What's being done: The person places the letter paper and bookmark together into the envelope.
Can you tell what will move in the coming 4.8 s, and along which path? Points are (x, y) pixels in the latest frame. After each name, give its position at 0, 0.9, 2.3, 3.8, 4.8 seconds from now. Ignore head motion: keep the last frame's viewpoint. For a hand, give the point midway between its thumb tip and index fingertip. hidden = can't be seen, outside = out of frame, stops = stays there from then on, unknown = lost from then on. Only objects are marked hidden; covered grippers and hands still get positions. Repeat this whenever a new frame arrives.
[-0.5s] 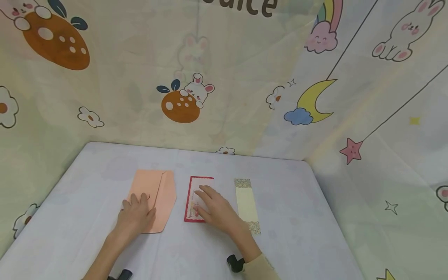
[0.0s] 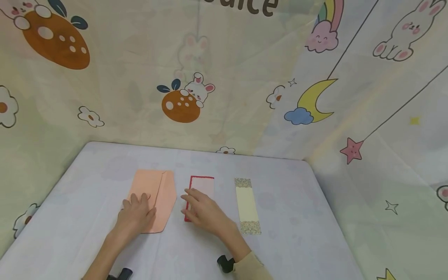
left hand: (150, 206) (153, 202) (156, 214) (153, 223) (153, 224)
right hand: (183, 205) (165, 215) (162, 220) (192, 203) (203, 199)

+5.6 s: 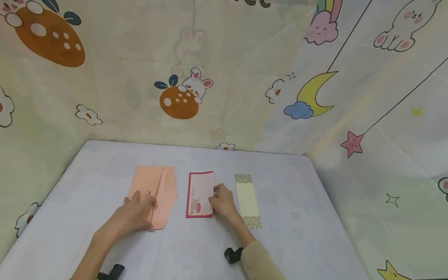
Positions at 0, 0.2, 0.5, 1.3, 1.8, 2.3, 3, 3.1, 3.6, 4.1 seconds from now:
red-bordered folded letter paper: (200, 194) (199, 195) (199, 195) (193, 193) (183, 193) (175, 195) (168, 194) (167, 194) stops
right hand: (212, 195) (212, 196) (213, 196) (206, 195) (197, 195) (189, 196) (179, 196) (178, 197) (175, 198) (171, 198)

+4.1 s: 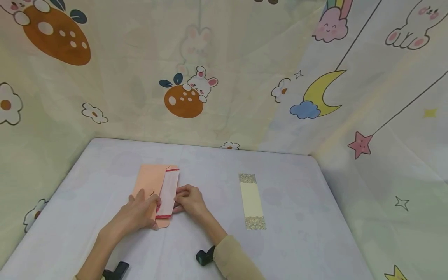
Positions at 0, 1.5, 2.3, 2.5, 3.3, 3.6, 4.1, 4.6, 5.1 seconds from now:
right hand: (175, 197) (165, 198) (162, 197) (162, 197) (168, 196) (177, 196) (204, 198) (235, 201) (253, 201)

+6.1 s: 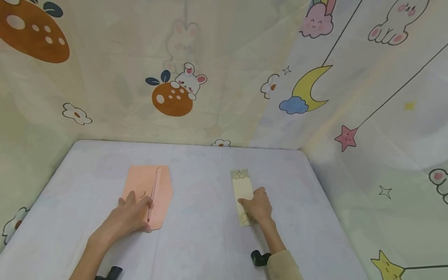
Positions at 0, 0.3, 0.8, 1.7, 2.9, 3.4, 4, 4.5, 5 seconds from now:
cream bookmark with patterned ends: (244, 195) (243, 195) (242, 196) (232, 194) (208, 193) (198, 193) (189, 194) (180, 194) (172, 194)
right hand: (249, 199) (250, 195) (250, 194) (241, 194) (217, 193) (207, 192) (198, 193) (188, 194) (181, 193)

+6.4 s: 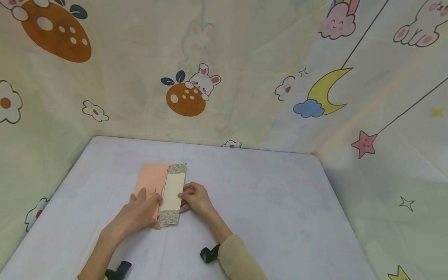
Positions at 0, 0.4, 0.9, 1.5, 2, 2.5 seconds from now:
cream bookmark with patterned ends: (173, 194) (172, 194) (170, 194) (167, 194) (165, 194) (163, 194)
right hand: (180, 193) (179, 194) (175, 195) (170, 194) (167, 193) (164, 194)

